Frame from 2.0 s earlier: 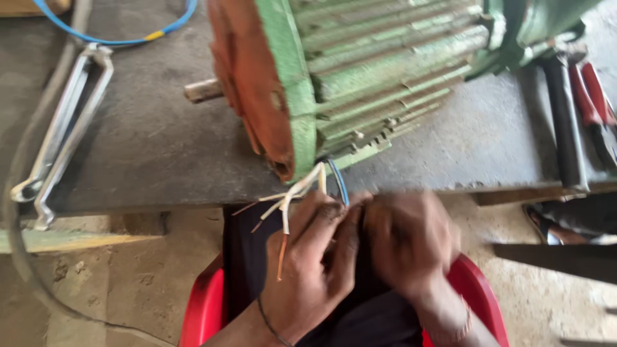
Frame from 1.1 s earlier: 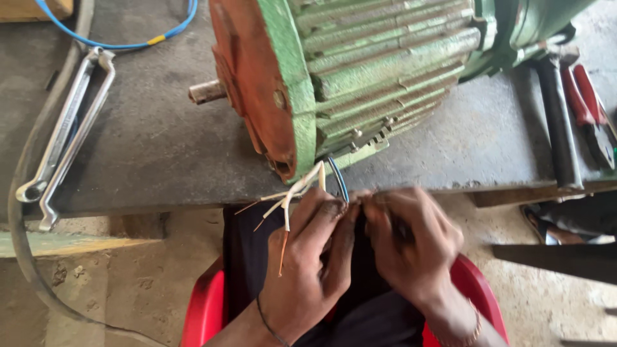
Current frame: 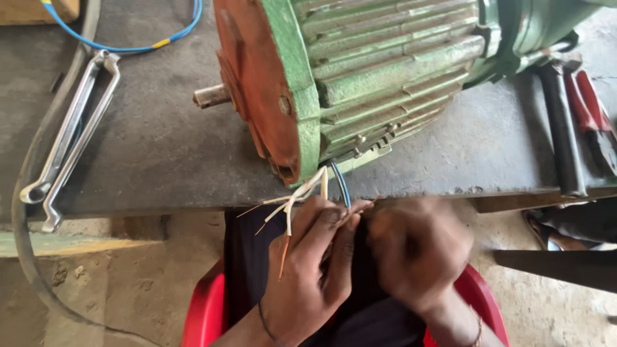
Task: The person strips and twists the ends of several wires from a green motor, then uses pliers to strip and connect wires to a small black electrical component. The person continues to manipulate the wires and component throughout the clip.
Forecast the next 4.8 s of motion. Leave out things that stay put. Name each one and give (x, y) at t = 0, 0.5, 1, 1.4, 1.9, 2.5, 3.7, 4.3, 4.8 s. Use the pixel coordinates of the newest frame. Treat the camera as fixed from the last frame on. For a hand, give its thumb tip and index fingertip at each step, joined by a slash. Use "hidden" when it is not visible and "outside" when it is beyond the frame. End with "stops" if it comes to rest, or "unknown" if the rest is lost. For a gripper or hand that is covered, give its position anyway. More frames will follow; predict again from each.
flat steel blade: hidden hidden (398, 226) (381, 247) (370, 311) hidden (403, 269) (405, 253) (408, 306)
left hand: (350, 219)/(359, 205) (352, 219)/(364, 203) (344, 237)/(364, 225) (337, 238)/(352, 242) (347, 236)/(356, 238) (353, 229)/(359, 218) (329, 240)/(352, 228) (345, 240)/(357, 229) (337, 238)/(356, 226)
right hand: (382, 180)/(392, 181) (402, 193)/(396, 200) (420, 195)/(411, 190) (367, 287)/(392, 229) (388, 287)/(408, 239) (338, 269)/(355, 270) (351, 306)/(357, 261) (399, 265)/(421, 237) (356, 298)/(393, 272)

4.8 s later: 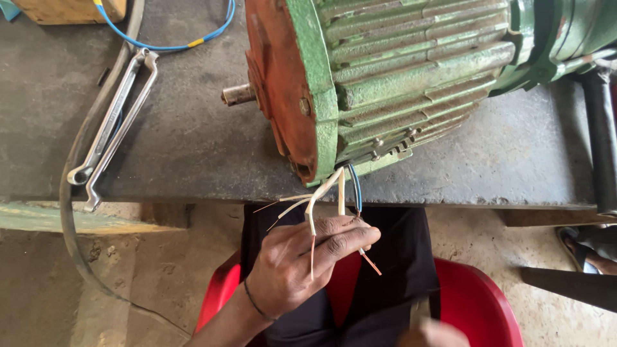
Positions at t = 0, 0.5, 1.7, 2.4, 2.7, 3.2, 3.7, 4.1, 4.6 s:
flat steel blade: (420, 313) (374, 279) (450, 253) (405, 232) (404, 280) (396, 242) (428, 229) (403, 248) (371, 272)
left hand: (353, 239)/(372, 228) (342, 233)/(369, 208) (393, 223)/(410, 204) (367, 230)/(390, 204) (367, 224)/(381, 206) (357, 229)/(371, 212) (369, 224)/(379, 213) (361, 231)/(368, 225) (360, 232)/(362, 228)
right hand: (368, 300)/(407, 278) (379, 305)/(370, 263) (470, 280)/(477, 228) (425, 250)/(415, 201) (446, 231)/(428, 208) (413, 248)/(396, 225) (432, 248)/(447, 203) outside/(507, 288) (363, 297)/(408, 245)

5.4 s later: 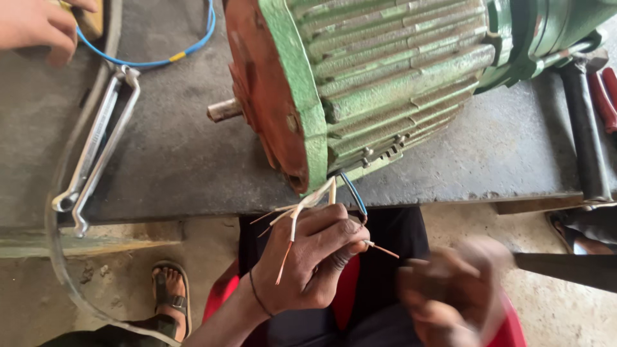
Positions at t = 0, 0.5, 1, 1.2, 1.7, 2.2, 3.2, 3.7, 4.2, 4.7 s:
bunch of white and blue motor wires: (323, 199) (321, 200) (321, 199) (319, 197) (319, 196) (320, 199) (321, 198) (338, 184) (345, 158) (326, 199)
flat steel blade: (415, 280) (470, 293) (373, 233) (565, 211) (388, 263) (387, 198) (405, 242) hidden hidden hidden
left hand: (363, 244)/(360, 234) (355, 237)/(357, 231) (362, 234)/(361, 226) (359, 234)/(358, 231) (356, 228)/(358, 221) (363, 222)/(361, 209) (359, 226)/(368, 206) (385, 220)/(394, 172) (377, 200)/(384, 155) (345, 247)/(359, 239)
right hand: (425, 304)/(456, 238) (566, 314)/(570, 248) (378, 243)/(382, 229) (513, 216)/(504, 200) (383, 284)/(391, 240) (387, 203)/(397, 197) (409, 181)/(419, 175) (381, 147)/(399, 144) (320, 163)/(354, 140) (374, 288)/(397, 230)

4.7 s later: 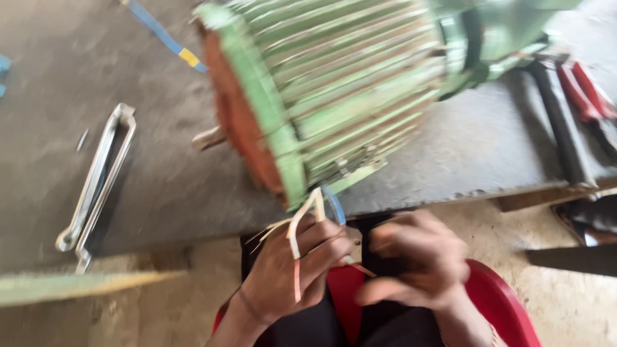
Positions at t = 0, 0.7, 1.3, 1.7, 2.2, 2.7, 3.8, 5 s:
bunch of white and blue motor wires: (311, 212) (309, 215) (307, 217) (311, 215) (312, 215) (311, 216) (295, 227) (323, 206)
flat steel blade: hidden (397, 253) (377, 267) (359, 280) (436, 279) hidden (424, 266) hidden
right hand: (365, 294)/(383, 236) (327, 299)/(313, 266) (360, 323)/(373, 290) (363, 301)/(358, 263) (373, 319)/(388, 285) (348, 309)/(356, 267) (353, 317)/(366, 293) (383, 255)/(385, 233)

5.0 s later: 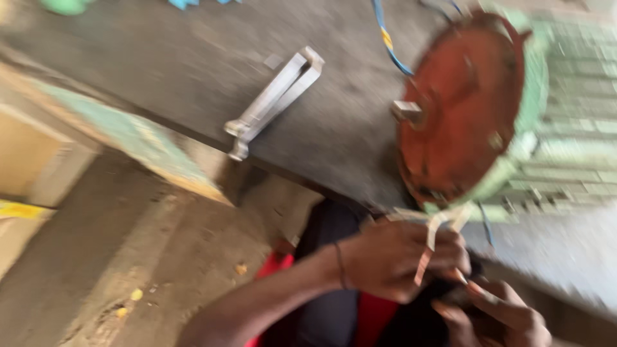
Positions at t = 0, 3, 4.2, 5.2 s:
bunch of white and blue motor wires: (445, 227) hidden (458, 240) (458, 240)
left hand: (425, 283)/(454, 275) (387, 341)/(384, 344) outside (317, 251)/(318, 245)
right hand: (451, 303)/(460, 285) outside outside (385, 272)/(384, 256)

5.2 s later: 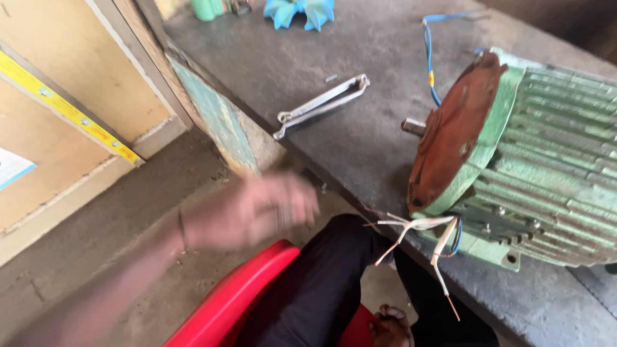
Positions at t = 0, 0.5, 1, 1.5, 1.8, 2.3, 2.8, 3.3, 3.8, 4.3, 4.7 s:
green electric motor: (535, 159) (535, 159) (535, 159) (535, 159) (535, 159) (535, 159) (535, 159) (535, 159) (528, 195) (506, 176) (488, 121)
small black terminal block: (241, 7) (241, 7) (262, 72) (283, 139) (288, 193) (294, 233) (297, 294) (331, 319) (335, 326) (360, 339) (363, 323)
green cylindrical capacitor: (206, 8) (206, 8) (206, 8) (245, 58) (261, 87) (269, 103) (261, 182) (375, 306) (348, 274) (382, 291) (389, 313)
left hand: (297, 211)/(304, 212) outside unknown
right hand: (381, 302)/(385, 286) (376, 286)/(365, 274) (377, 281)/(363, 269) (344, 268)/(328, 259) (313, 182)/(292, 175) (304, 233)/(294, 215) (331, 287)/(323, 274) outside (482, 264)/outside (472, 227)/outside (541, 226)/outside

